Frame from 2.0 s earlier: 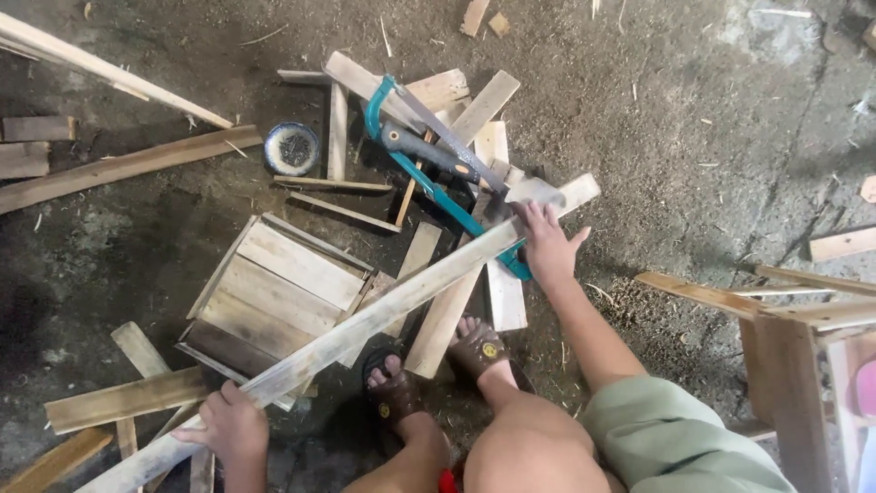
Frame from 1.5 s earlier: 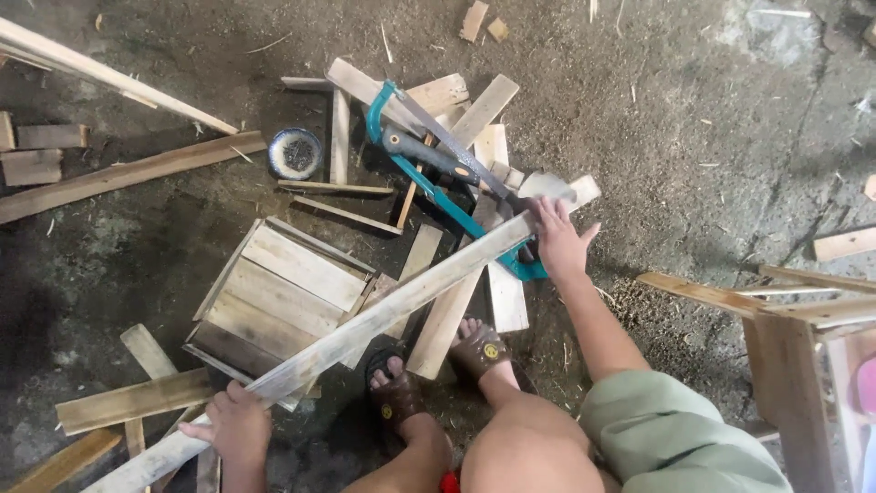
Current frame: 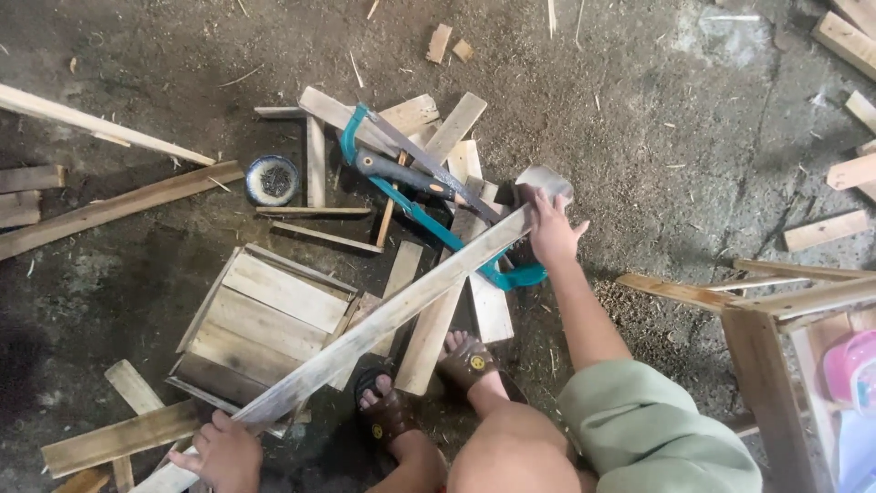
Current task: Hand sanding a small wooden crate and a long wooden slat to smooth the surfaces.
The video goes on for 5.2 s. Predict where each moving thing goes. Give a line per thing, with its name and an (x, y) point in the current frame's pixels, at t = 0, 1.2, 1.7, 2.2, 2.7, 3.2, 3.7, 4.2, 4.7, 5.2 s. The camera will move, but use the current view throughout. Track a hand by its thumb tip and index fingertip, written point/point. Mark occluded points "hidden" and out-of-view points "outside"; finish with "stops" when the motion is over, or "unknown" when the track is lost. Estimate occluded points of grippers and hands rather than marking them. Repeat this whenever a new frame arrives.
long wooden slat: (349, 348) (322, 370) (345, 357) (338, 364) (332, 366) (337, 367) (325, 375) (331, 398) (318, 324) (329, 316)
piece of sandpaper: (543, 188) (524, 212) (517, 218) (524, 242) (517, 253) (534, 245) (546, 232) (510, 213) (484, 209) (419, 195)
left hand: (247, 428)/(222, 426) (251, 445)/(219, 433) (241, 445)/(210, 448) (218, 433)/(211, 430) (208, 427)/(207, 433) (225, 434)/(219, 420) (254, 420)/(233, 408) (256, 459)/(233, 461) (288, 424)/(242, 436) (290, 421)/(239, 423)
right hand: (529, 208)/(536, 191) (511, 241)/(515, 217) (507, 244)/(510, 232) (516, 274)/(512, 260) (515, 282)/(516, 268) (531, 272)/(529, 251) (537, 265)/(541, 242) (508, 253)/(510, 224) (486, 253)/(485, 218) (423, 238)/(408, 210)

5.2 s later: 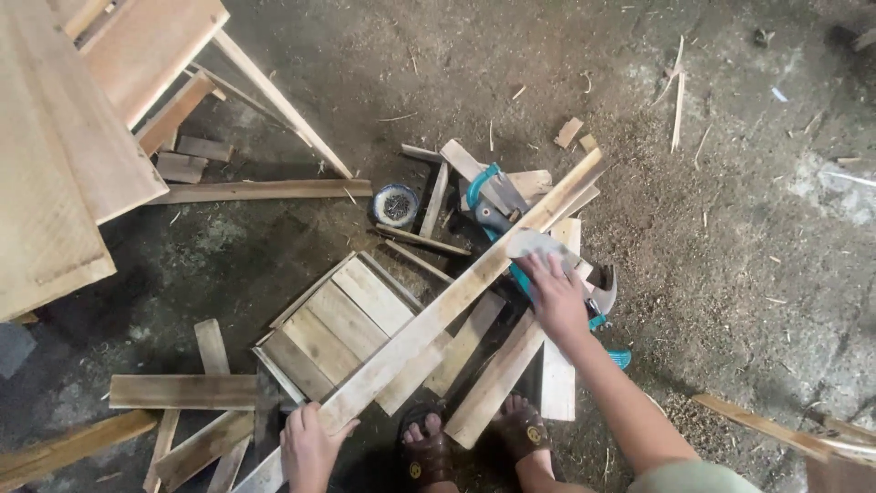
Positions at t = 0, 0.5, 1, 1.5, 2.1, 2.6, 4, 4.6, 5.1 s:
long wooden slat: (415, 337) (414, 340) (412, 341) (411, 335) (409, 334) (400, 341) (435, 314) (457, 308) (429, 319)
piece of sandpaper: (537, 248) (441, 299) (438, 296) (426, 310) (461, 270) (445, 290) (416, 312) (476, 283) (411, 336)
left hand: (355, 424)/(314, 408) (359, 427)/(318, 409) (353, 422)/(325, 403) (371, 432)/(338, 383) (374, 428)/(341, 380) (358, 417)/(321, 371) (345, 419)/(303, 386) (327, 429)/(281, 391) (350, 426)/(320, 378)
right hand: (530, 285)/(523, 258) (442, 322)/(425, 313) (444, 336)/(427, 316) (429, 336)/(409, 322) (467, 273)/(453, 280) (447, 316)/(431, 307) (432, 345)/(409, 323) (480, 314)/(475, 288) (438, 358)/(416, 343)

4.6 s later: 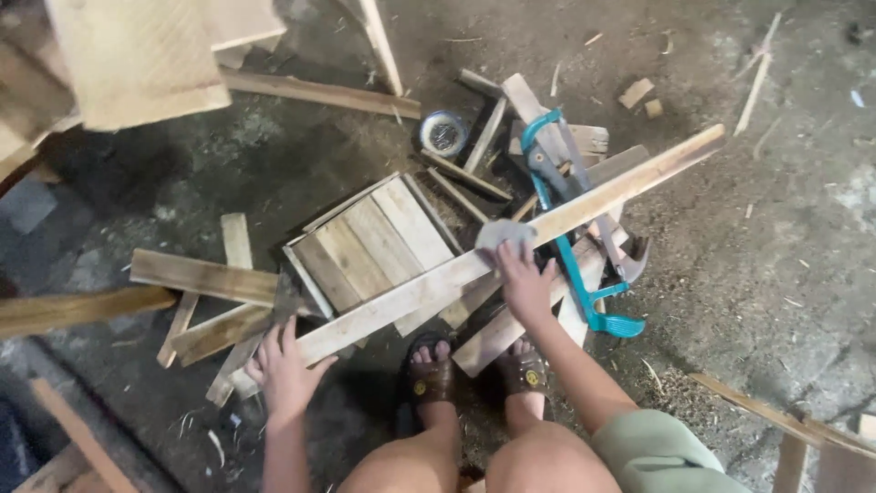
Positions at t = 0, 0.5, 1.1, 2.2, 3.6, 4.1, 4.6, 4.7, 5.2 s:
long wooden slat: (479, 263) (454, 269) (464, 275) (478, 149) hidden hidden hidden hidden hidden
piece of sandpaper: (504, 240) (431, 283) (574, 246) (572, 267) (581, 300) (575, 290) (554, 284) stops
teal hacksaw: (574, 230) (574, 230) (574, 230) (574, 230) (574, 230) (574, 230) (558, 222) (563, 230) (556, 221)
left hand: (336, 363)/(294, 320) (362, 362)/(336, 312) (338, 378)/(322, 360) (364, 464)/(339, 429) unknown
right hand: (503, 271)/(501, 245) (454, 309)/(434, 292) (568, 257)/(565, 266) (613, 287)/(583, 265) (611, 312)/(599, 301) (592, 327)/(590, 316) (591, 332)/(602, 313) (580, 334)/(595, 317) (573, 307)/(589, 314)

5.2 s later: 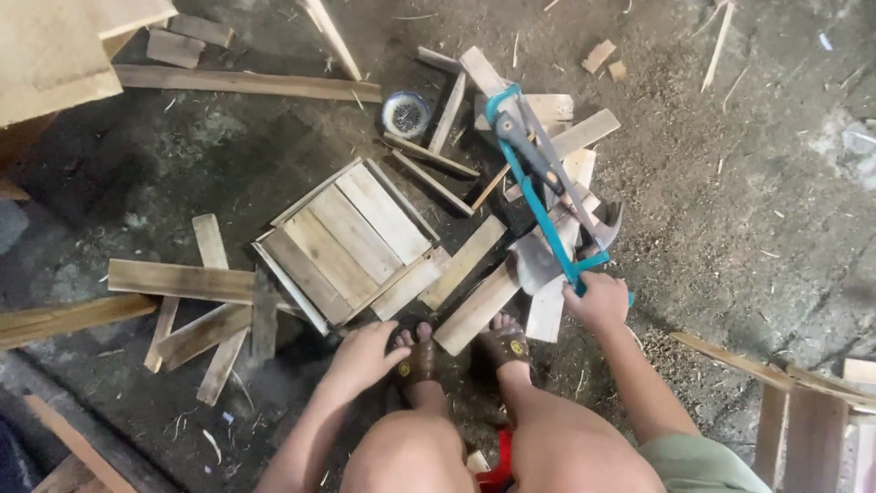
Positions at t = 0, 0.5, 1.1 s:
teal hacksaw: (550, 199) (573, 191) (586, 198)
left hand: (408, 352)/(395, 326) (425, 313)/(414, 282) (430, 309)/(407, 286)
right hand: (565, 286)/(582, 293) (600, 287)/(622, 295) (634, 289)/(647, 292)

